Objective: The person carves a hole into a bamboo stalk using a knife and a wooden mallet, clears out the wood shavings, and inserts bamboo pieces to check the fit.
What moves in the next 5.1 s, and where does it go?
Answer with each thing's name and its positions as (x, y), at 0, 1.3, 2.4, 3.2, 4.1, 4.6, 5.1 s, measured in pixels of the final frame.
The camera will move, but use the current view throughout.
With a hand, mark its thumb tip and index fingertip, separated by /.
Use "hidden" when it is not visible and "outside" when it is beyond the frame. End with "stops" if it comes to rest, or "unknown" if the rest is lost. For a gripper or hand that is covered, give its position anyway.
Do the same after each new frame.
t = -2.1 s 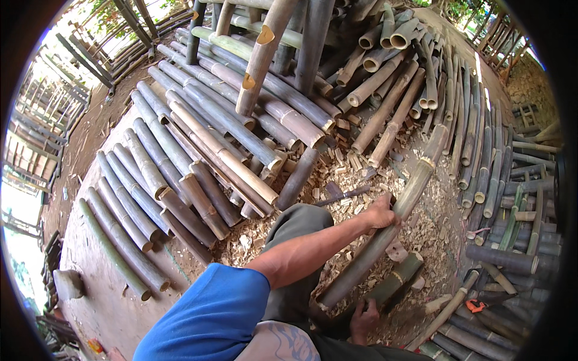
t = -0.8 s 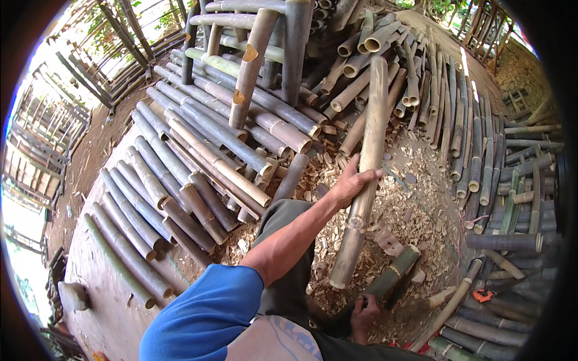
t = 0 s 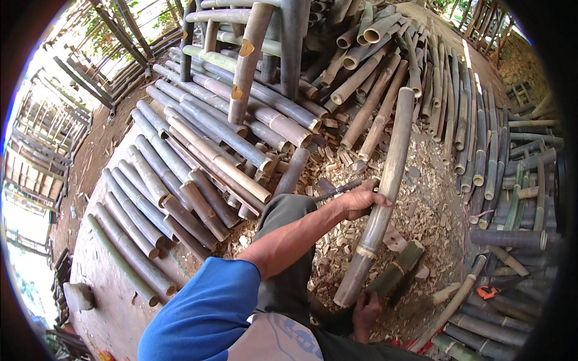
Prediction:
long tan bamboo pole: (386, 194) (388, 200) (385, 195) (396, 197) (387, 207) (387, 204) (410, 215)
left hand: (391, 204)/(389, 186) (389, 206)/(390, 203) (389, 187)/(389, 177) (395, 199)/(400, 188) (392, 191)/(400, 193) (395, 195)/(397, 191) (407, 230)/(405, 197)
right hand: (364, 295)/(366, 294) (365, 292)/(364, 294) (364, 291)/(364, 293) (374, 259)/(386, 260) (375, 275)/(372, 259) (370, 275)/(381, 258) (385, 277)/(378, 258)

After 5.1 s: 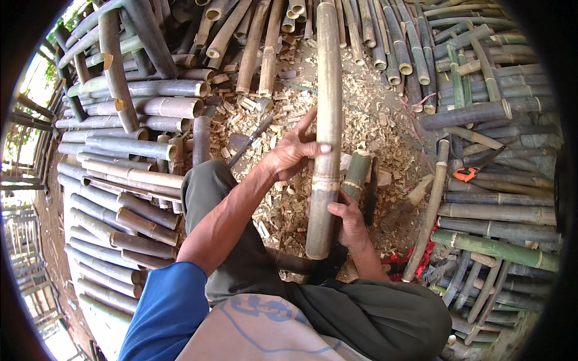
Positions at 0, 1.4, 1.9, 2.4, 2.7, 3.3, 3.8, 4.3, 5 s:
long tan bamboo pole: (329, 128) (331, 118) (309, 118) (324, 117) (341, 116) (337, 138) (351, 133) (361, 134) (312, 111)
left hand: (330, 145)/(318, 112) (336, 156)/(328, 114) (317, 138)/(323, 121) (338, 169)/(334, 137) (337, 166)/(343, 136) (344, 129)/(341, 127) (360, 126)/(354, 119) (370, 133)/(364, 126) (325, 112)/(310, 103)
right hand: (332, 205)/(319, 187) (339, 183)/(332, 172) (321, 196)/(330, 177) (326, 191)/(343, 175) (349, 190)/(340, 174) (352, 200)/(329, 189) (362, 197)/(334, 186) (372, 184)/(344, 178) (362, 200)/(374, 193)

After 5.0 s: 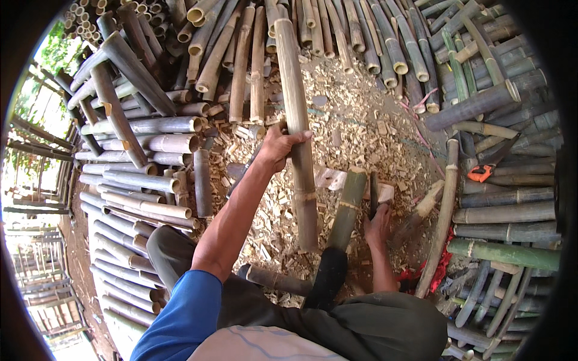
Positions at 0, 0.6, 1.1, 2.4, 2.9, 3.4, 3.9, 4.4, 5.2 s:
long tan bamboo pole: (298, 134) (310, 116) (364, 110) (343, 140) (337, 128) (330, 131) (321, 133) (309, 135) (324, 140)
black-handled knife: (373, 199) (386, 227) (379, 228) (390, 229) (394, 232) (388, 234) (393, 235) (386, 233) (394, 236)
left hand: (310, 133)/(297, 125) (320, 108)/(319, 108) (378, 130)/(365, 107) (364, 169)/(343, 144) (348, 175)/(344, 143) (349, 155)/(333, 128) (331, 136)/(326, 130) (322, 136)/(317, 125) (357, 196)/(333, 149)
right hand: (369, 216)/(380, 209) (385, 224)/(379, 220) (374, 231)/(368, 229) (364, 240)/(379, 225) (374, 242)/(376, 225) (395, 232)/(369, 225) (371, 240)/(374, 218) (367, 237)/(368, 223) (370, 238)/(376, 222)

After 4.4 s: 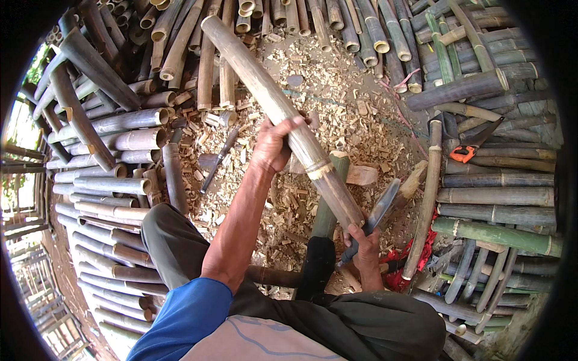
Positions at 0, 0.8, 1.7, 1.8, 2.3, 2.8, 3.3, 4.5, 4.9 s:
long tan bamboo pole: (287, 122) (307, 127) (427, 199) (422, 199) (401, 168) (397, 162) (379, 67) (253, 131) (253, 131)
black-handled knife: (373, 219) (381, 222) (388, 190) (388, 184) (378, 181) (353, 180) (385, 209) (347, 165) (319, 152)
frayed wooden mallet: (409, 185) (409, 185) (409, 185) (409, 185) (409, 185) (409, 185) (409, 185) (409, 185) (403, 199)
left hand: (301, 121)/(294, 108) (341, 184)/(311, 134) (439, 220)/(450, 190) (437, 229)/(450, 202) (435, 199)/(439, 175) (433, 191)/(436, 170) (398, 97)/(383, 77) (341, 185)/(340, 173) (316, 154)/(299, 150)
right hand: (354, 225)/(352, 210) (357, 226)/(361, 208) (366, 222)/(371, 214) (367, 218)/(371, 210) (361, 196)/(364, 189) (364, 191)/(365, 185) (393, 216)/(392, 209) (384, 188)/(393, 185) (394, 207)/(400, 206)

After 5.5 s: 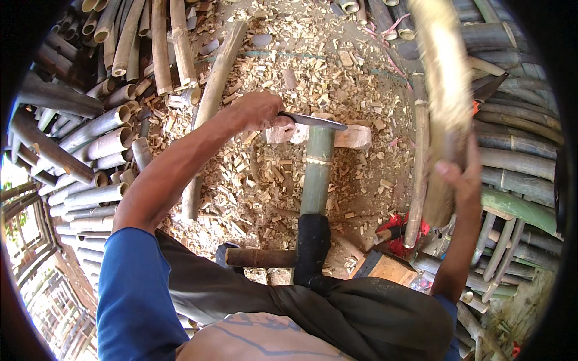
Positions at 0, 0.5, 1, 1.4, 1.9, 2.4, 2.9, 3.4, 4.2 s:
black-handled knife: (296, 118) (299, 119) (305, 119) (290, 120) (297, 142) (289, 159) (269, 157) (284, 155) (287, 152)
frayed wooden mallet: (448, 108) (513, 75) (524, 76) (430, 85) (425, 156) (408, 147) (335, 161) (346, 168) (355, 166)
left hand: (293, 126)/(272, 119) (294, 126)/(271, 120) (295, 124)/(274, 119) (277, 128)/(266, 127) (280, 143)/(273, 134) (273, 167)/(265, 154) (264, 155)/(259, 157) (263, 153)/(259, 155) (265, 151)/(259, 152)
right hand: (437, 159)/(459, 123) (486, 69)/(492, 55) (495, 69)/(499, 60) (421, 132)/(425, 107) (416, 179)/(414, 176) (399, 182)/(404, 165) (374, 200)/(381, 167) (376, 166)/(374, 159) (378, 170)/(376, 159)

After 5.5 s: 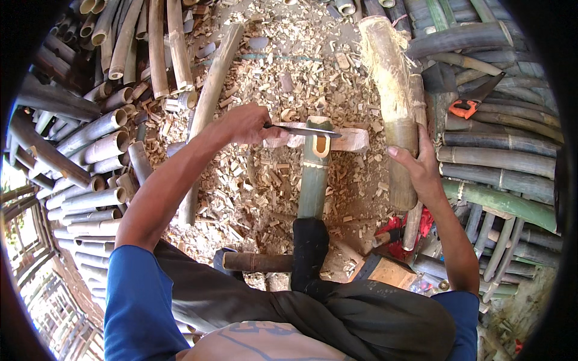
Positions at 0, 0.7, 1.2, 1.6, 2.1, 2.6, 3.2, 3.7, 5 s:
black-handled knife: (289, 128) (287, 129) (290, 131) (281, 137) (273, 162) (272, 157) (255, 118) (280, 162) (293, 129)
frayed wooden mallet: (396, 108) (402, 78) (337, 114) (395, 108) (340, 117) (325, 186) (311, 227) (336, 179) (400, 93)
left hand: (281, 136)/(259, 133) (277, 136)/(258, 137) (279, 138)/(265, 143) (271, 140)/(264, 134) (253, 170)/(247, 158) (246, 155)/(246, 155) (251, 138)/(250, 141) (259, 159)/(253, 163) (280, 137)/(266, 141)
right hand: (393, 146)/(401, 119) (379, 116)/(386, 89) (347, 144)/(357, 118) (393, 150)/(384, 124) (360, 174)/(365, 135) (355, 174)/(343, 152) (340, 204)/(332, 187) (362, 182)/(354, 156) (392, 134)/(400, 103)

